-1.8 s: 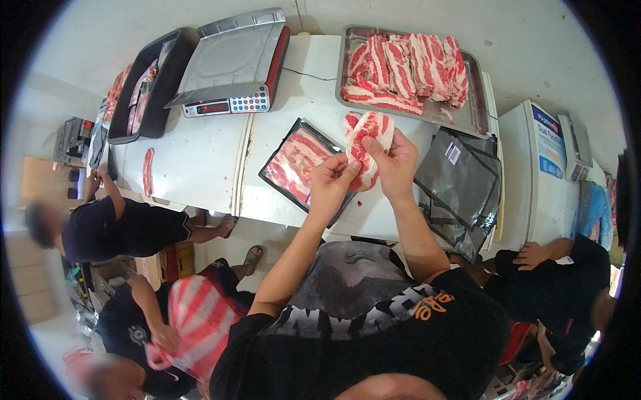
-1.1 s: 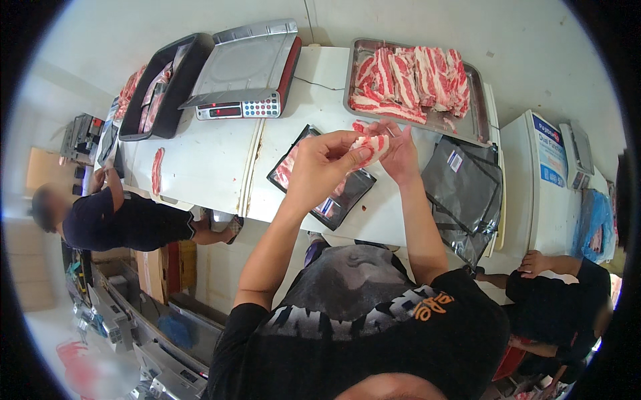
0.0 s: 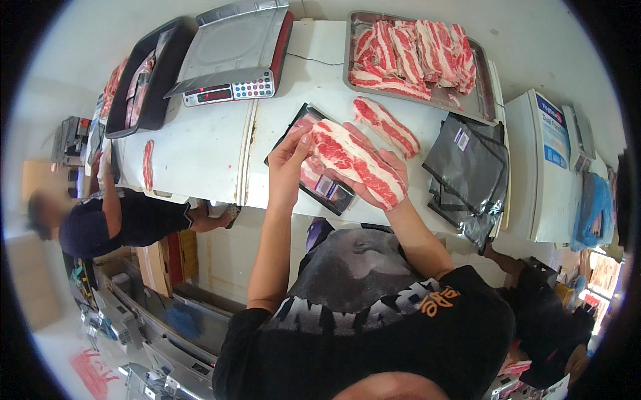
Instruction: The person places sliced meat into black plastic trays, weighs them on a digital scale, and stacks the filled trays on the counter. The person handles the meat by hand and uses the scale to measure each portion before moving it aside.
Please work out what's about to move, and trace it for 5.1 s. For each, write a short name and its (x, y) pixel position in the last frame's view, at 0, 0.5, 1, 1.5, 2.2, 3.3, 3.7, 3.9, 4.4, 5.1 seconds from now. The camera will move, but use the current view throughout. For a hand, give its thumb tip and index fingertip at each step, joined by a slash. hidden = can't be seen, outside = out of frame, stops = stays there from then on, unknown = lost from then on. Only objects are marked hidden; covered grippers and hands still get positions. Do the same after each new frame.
marbled raw beef slice: (358, 163) (413, 206) (367, 195) (363, 195) (329, 162) (328, 150) (316, 153) (314, 154) hidden hidden
black and clear plastic meat pouch: (316, 162) (323, 156) (308, 155) (310, 157) (308, 155) (318, 156) (313, 156) (311, 157) (311, 156) (303, 159)
left hand: (305, 136)/(312, 132) (364, 194)/(357, 195) (361, 194)/(361, 191) (369, 194)/(368, 183) (370, 189)/(371, 181) (305, 160)/(295, 146) (295, 156)/(291, 146) (294, 155)/(292, 146) (298, 154)/(295, 146) (286, 154)/(288, 145)
right hand: (384, 148)/(345, 127) (436, 214)/(415, 176) (369, 183)/(350, 164) (345, 164)/(330, 150) (340, 153)/(326, 141) (349, 186)/(344, 164) (334, 184)/(321, 163) (329, 184)/(317, 162) (327, 184)/(311, 164) (288, 168)/(284, 150)

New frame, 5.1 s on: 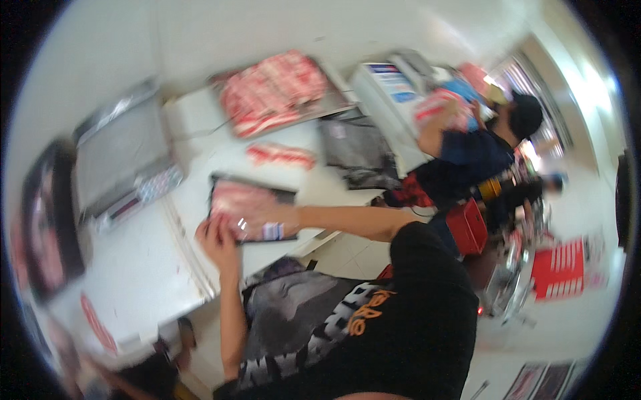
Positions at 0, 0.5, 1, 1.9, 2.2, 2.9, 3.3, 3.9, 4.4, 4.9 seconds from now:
marbled raw beef slice: (281, 156) (281, 156) (281, 156) (282, 157) (289, 145) (306, 134) (323, 122) (301, 135) (307, 133) (306, 142)
left hand: (224, 225)/(219, 216) (227, 223)/(221, 213) (211, 231)/(199, 224) (215, 230)/(208, 229) (234, 220)/(228, 216) (290, 144)/(284, 141) (281, 142)/(277, 132) (296, 144)/(279, 133) (297, 144)/(288, 133) (300, 151)/(284, 139)
right hand: (240, 230)/(227, 217) (312, 214)/(301, 212) (313, 154)/(309, 142) (270, 151)/(270, 147) (286, 140)/(282, 136) (311, 116)/(306, 111) (329, 108)/(323, 102) (304, 140)/(297, 132) (304, 138)/(303, 131) (300, 154)/(295, 137)

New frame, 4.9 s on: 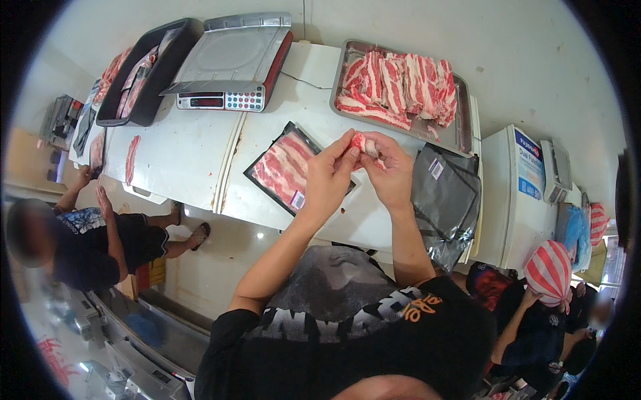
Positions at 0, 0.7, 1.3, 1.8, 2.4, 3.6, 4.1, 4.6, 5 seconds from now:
marbled raw beef slice: (365, 146) (354, 150) (371, 166) (355, 185) (361, 209) (357, 207) (360, 206) (356, 212) (359, 223)
left hand: (357, 151)/(354, 131) (353, 146)/(353, 134) (373, 160)/(376, 151) (337, 153)/(337, 145) (337, 177)/(337, 163) (334, 173)/(334, 154) (333, 173)/(334, 151) (326, 180)/(325, 164) (332, 192)/(334, 183)
right hand: (361, 155)/(365, 135) (370, 152)/(372, 134) (390, 147)/(395, 115) (389, 168)/(349, 147) (397, 194)/(356, 174) (400, 194)/(348, 175) (383, 200)/(352, 176) (377, 202)/(347, 173) (379, 218)/(351, 189)

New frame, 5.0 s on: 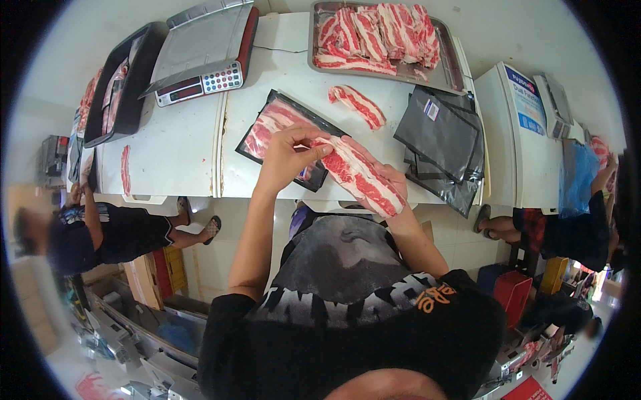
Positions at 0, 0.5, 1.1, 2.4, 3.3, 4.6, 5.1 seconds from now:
marbled raw beef slice: (361, 176) (370, 198) (296, 141) (299, 133) (291, 130) stops
left hand: (326, 148)/(326, 139) (334, 168)/(325, 169) (333, 170)/(333, 168) (269, 130)/(269, 117) (252, 130)/(245, 115) (235, 171)/(234, 167) (241, 172)/(239, 169)
right hand: (380, 166)/(345, 141) (384, 191)/(360, 166) (305, 134)/(297, 121) (330, 128)/(311, 122) (342, 165)/(336, 155) (355, 159)/(350, 148) (351, 173)/(346, 164)

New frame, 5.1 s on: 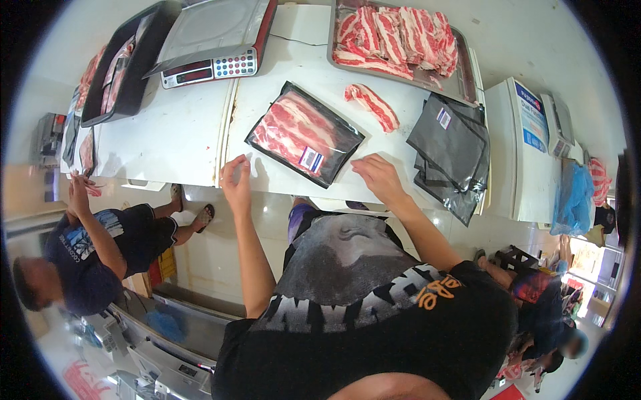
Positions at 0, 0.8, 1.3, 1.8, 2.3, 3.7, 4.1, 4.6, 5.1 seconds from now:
marbled raw beef slice: (374, 105) (374, 105) (372, 106) (374, 114) (391, 119) (387, 134) (381, 149) (377, 133) (386, 128)
left hand: (247, 163)/(244, 159) (248, 164)/(246, 161) (250, 163)/(246, 160) (249, 164)/(246, 161) (294, 144)/(295, 140) (386, 139)/(390, 123) (386, 154)/(387, 144) (374, 136)/(370, 105) (370, 131)/(376, 117)
right hand: (360, 173)/(356, 164) (430, 82)/(432, 79) (379, 103)/(383, 87) (381, 125)/(383, 115) (402, 117)/(394, 100) (411, 115)/(393, 101) (387, 150)/(379, 129) (386, 131)/(380, 113) (385, 128)/(385, 118)

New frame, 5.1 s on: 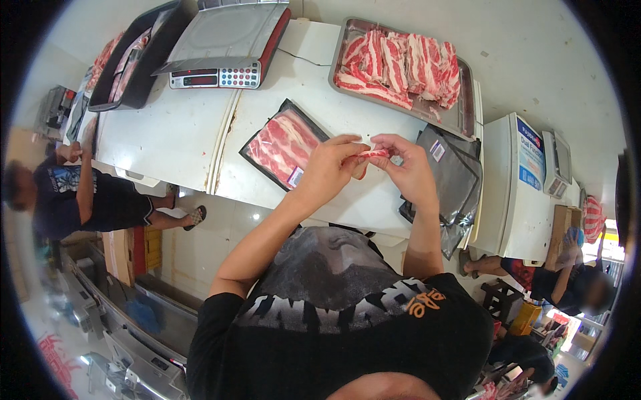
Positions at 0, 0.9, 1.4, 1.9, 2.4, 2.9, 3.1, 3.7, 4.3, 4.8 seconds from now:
marbled raw beef slice: (372, 158) (355, 156) (329, 169) (379, 216) (331, 197) (306, 150) (303, 143) (304, 145) (302, 147) (308, 147)
left hand: (359, 158)/(366, 145) (335, 125)/(341, 121) (305, 150)/(307, 149) (326, 167)/(320, 165) (328, 184)/(323, 184) (327, 188)/(322, 187) (327, 191)/(324, 189) (298, 152)/(297, 147) (282, 138)/(276, 118) (288, 141)/(288, 123)
right hand: (373, 157)/(374, 147) (388, 140)/(342, 123) (358, 160)/(322, 152) (394, 213)/(371, 187) (340, 182)/(326, 170) (315, 140)/(297, 129) (310, 136)/(291, 127) (313, 130)/(291, 120) (312, 131)/(295, 119) (334, 153)/(314, 140)

